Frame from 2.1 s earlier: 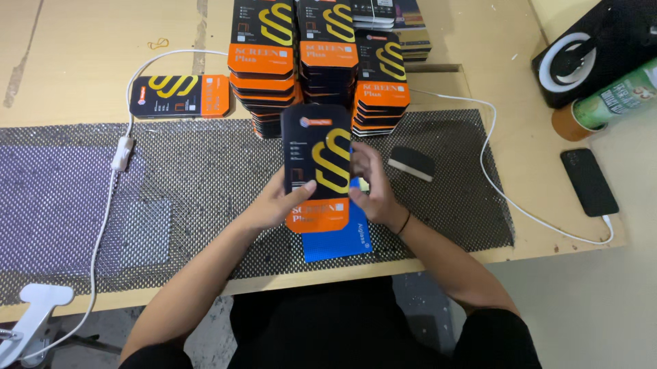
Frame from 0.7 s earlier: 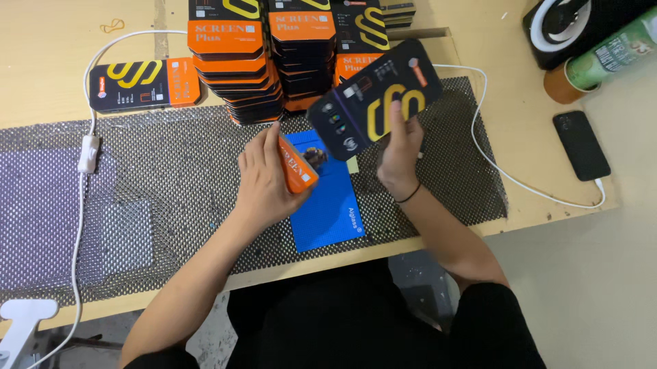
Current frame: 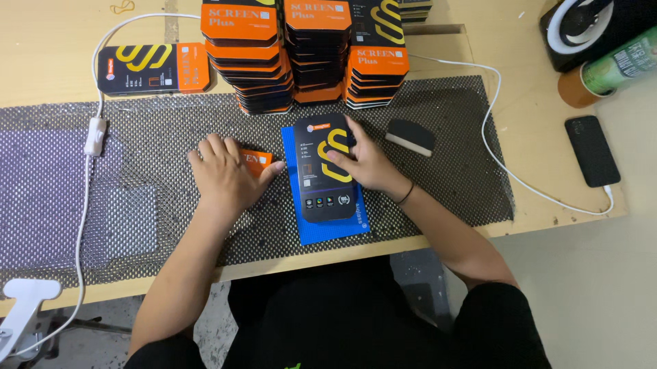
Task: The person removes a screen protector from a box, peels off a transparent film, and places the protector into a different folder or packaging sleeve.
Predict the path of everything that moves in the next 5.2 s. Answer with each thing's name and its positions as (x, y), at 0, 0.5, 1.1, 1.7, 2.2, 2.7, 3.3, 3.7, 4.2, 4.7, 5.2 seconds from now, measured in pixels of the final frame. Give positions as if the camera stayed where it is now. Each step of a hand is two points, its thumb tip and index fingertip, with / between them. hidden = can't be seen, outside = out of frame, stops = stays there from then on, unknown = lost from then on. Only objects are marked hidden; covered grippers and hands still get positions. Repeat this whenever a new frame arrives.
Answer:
black and yellow hinged tin case: (324, 167) (320, 171) (321, 173) (321, 171) (322, 173) (323, 174) (323, 175) (321, 170) (300, 183) stops
orange Screen Plus cardboard sleeve: (246, 164) (221, 171) stops
left hand: (284, 171)/(228, 151) (342, 200)/(324, 152) (353, 224)/(351, 190) (355, 219)/(348, 191) (352, 207)/(346, 194) (355, 204)/(347, 197) (354, 202)/(350, 197) (344, 202)/(342, 196) (291, 156)/(278, 154) (298, 167)/(290, 138) (301, 168)/(291, 137)
right hand: (330, 151)/(348, 112) (333, 163)/(338, 125) (353, 161)/(347, 162) (354, 169)/(350, 171) (357, 168)/(353, 172) (359, 170)/(356, 174) (360, 169)/(355, 174) (355, 173)/(362, 173) (341, 147)/(341, 136) (329, 148)/(325, 132) (325, 133)/(328, 135)

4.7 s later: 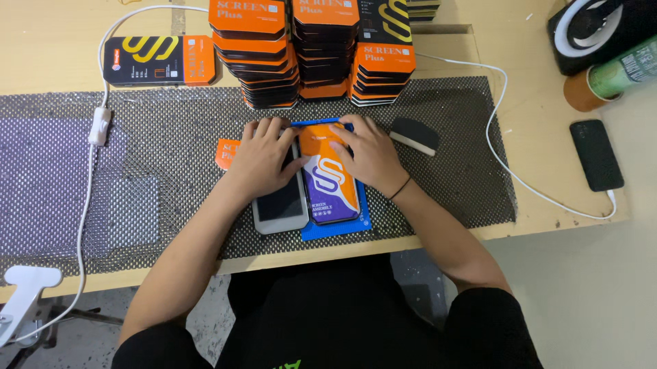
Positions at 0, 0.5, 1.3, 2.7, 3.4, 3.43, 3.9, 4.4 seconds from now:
black and yellow hinged tin case: (304, 178) (306, 178) (306, 179) (308, 175) (434, 152) (436, 152) (439, 152) (443, 153)
orange and purple bubble pouch: (328, 173) (331, 173) (330, 174) (263, 130) (287, 154) (288, 157) (292, 160) (305, 171)
left hand: (303, 163)/(296, 133) (306, 164)/(297, 132) (308, 164)/(299, 130) (234, 108)/(244, 95) (270, 121)/(278, 113) (273, 123)/(281, 115) (282, 127)/(287, 120) (321, 164)/(300, 130)
right hand: (334, 145)/(331, 128) (330, 129)/(334, 131) (324, 132)/(332, 133) (350, 130)/(347, 120) (474, 95)/(463, 93) (477, 96)/(466, 94) (435, 102)/(456, 85) (344, 144)/(346, 118)

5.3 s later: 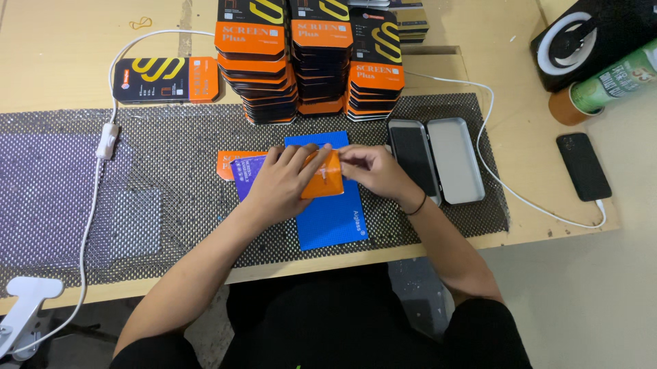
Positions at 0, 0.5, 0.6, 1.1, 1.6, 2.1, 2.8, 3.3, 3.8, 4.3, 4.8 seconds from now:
orange and purple bubble pouch: (287, 177) (291, 171) (286, 167) (272, 167) (238, 175) (224, 172) stops
white and orange paper card: hidden (350, 157) (350, 143) (395, 114) (332, 165) (315, 168) (278, 137) (277, 152) stops
phone screen panel with red back: hidden (353, 172) (353, 158) (388, 139) (342, 185) (333, 191) (344, 170) (331, 166) (306, 126) (317, 115) (321, 112)
left hand: (308, 192)/(328, 145) (313, 186)/(325, 138) (313, 184)/(320, 134) (313, 190)/(303, 130) (274, 156)/(244, 129) (322, 184)/(315, 150) (293, 160)/(280, 125) (315, 170)/(322, 168) (302, 150)/(303, 137) (303, 162)/(319, 147) (328, 178)/(326, 152)
right hand: (336, 165)/(330, 162) (347, 155)/(348, 167) (362, 140)/(360, 152) (441, 99)/(427, 101) (357, 133)/(360, 129) (340, 142)/(338, 145) (377, 126)/(359, 137) (352, 143)/(338, 147) (331, 169)/(324, 167) (341, 162)/(334, 158) (344, 158)/(334, 150)

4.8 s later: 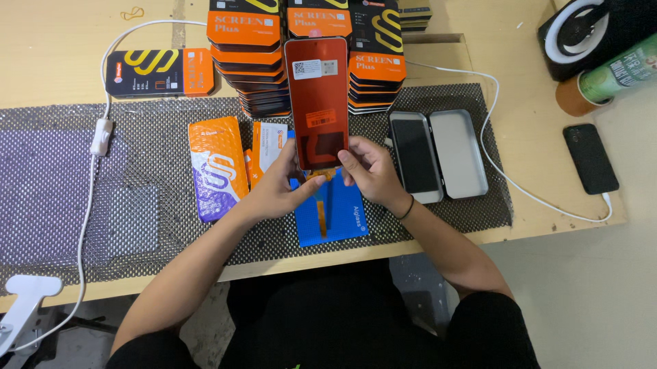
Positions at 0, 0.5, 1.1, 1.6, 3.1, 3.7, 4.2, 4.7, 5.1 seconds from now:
phone screen panel with red back: (318, 105) (316, 104) (324, 101) (324, 101) (341, 76) (324, 90) (319, 94) (318, 94) (308, 121)
left hand: (326, 173)/(323, 146) (326, 172)/(322, 151) (322, 170)/(326, 175) (323, 169)/(319, 178) (355, 211)/(353, 213) (334, 207)/(316, 204) (327, 192)/(330, 187) (327, 183)/(332, 172) (319, 173)/(338, 180)
right hand: (342, 152)/(332, 144) (334, 163)/(331, 143) (336, 155)/(334, 143) (332, 159)/(333, 149) (360, 129)/(354, 113) (346, 139)/(340, 124) (340, 143)/(335, 129) (342, 145)/(336, 131) (344, 165)/(332, 154)

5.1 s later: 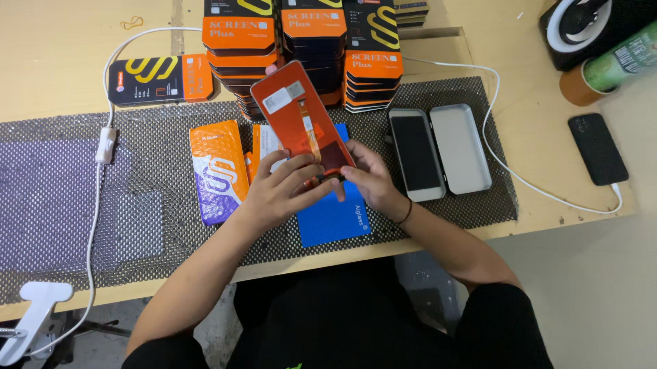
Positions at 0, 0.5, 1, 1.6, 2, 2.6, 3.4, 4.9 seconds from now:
phone screen panel with red back: (304, 123) (307, 176) (313, 179) (315, 174) (295, 156) (337, 126) (354, 160) (294, 115)
transparent printed film: hidden hidden hidden hidden (295, 156) (337, 126) (354, 160) (320, 155)
left hand: (316, 174)/(335, 181) (303, 195)/(314, 197) (305, 177)/(316, 172) (308, 173)/(317, 169) (254, 148)/(267, 144) (304, 153)/(299, 135) (350, 211)/(353, 185) (310, 162)/(291, 126)
right hand: (342, 166)/(329, 155) (323, 205)/(335, 182) (323, 178)/(315, 173) (322, 184)/(318, 172) (326, 186)/(324, 169) (393, 112)/(393, 106) (383, 113)/(383, 102) (368, 173)/(368, 173)

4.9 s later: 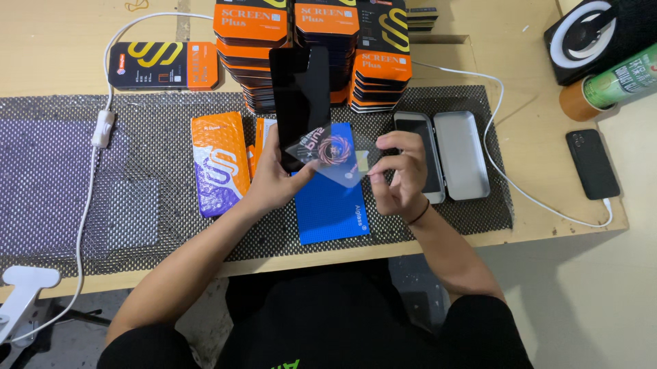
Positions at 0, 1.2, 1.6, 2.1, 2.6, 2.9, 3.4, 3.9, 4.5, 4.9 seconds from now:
phone screen panel with red back: (302, 109) (311, 111) (305, 108) (303, 102) (311, 102) (320, 110) (324, 114) (315, 107) (311, 106) (303, 103)
transparent printed film: (326, 151) (360, 159) (344, 160) (315, 177) (307, 206) (313, 208) (318, 208) (315, 205) (314, 203) (320, 171)
left hand: (315, 158)/(298, 120) (322, 168)/(285, 104) (320, 167)/(283, 105) (313, 161)/(283, 107) (310, 164)/(288, 112) (316, 163)/(300, 106) (315, 166)/(303, 114) (310, 166)/(300, 116) (313, 166)/(307, 118) (310, 162)/(300, 118)
right hand: (374, 172)/(374, 172) (422, 157)/(423, 160) (393, 176)/(397, 175) (315, 228)/(313, 224) (293, 255)/(291, 254) (293, 266)/(287, 264) (299, 272)/(291, 268) (302, 270)/(293, 267) (312, 264)/(305, 262) (318, 256)/(312, 253)

